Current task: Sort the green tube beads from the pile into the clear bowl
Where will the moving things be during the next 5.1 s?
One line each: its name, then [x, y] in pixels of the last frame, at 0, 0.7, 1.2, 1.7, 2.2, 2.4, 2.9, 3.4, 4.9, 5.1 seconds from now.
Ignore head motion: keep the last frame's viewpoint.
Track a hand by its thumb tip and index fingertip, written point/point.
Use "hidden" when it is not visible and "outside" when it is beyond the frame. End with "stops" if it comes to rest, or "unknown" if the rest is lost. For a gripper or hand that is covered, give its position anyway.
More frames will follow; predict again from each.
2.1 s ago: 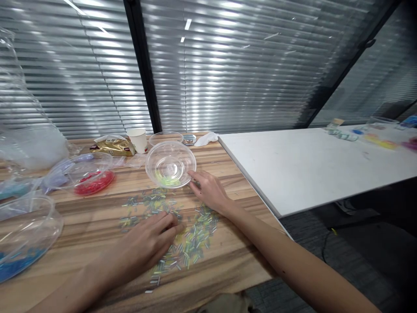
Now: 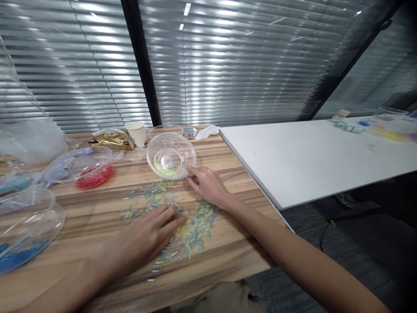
left hand: [171, 230]/[188, 223] [172, 231]/[186, 225] [171, 231]/[186, 225] [170, 232]/[188, 224] [168, 232]/[186, 225] [170, 231]/[186, 225] [170, 229]/[188, 223] [168, 229]/[188, 226] [160, 232]/[186, 226] [160, 234]/[186, 227]

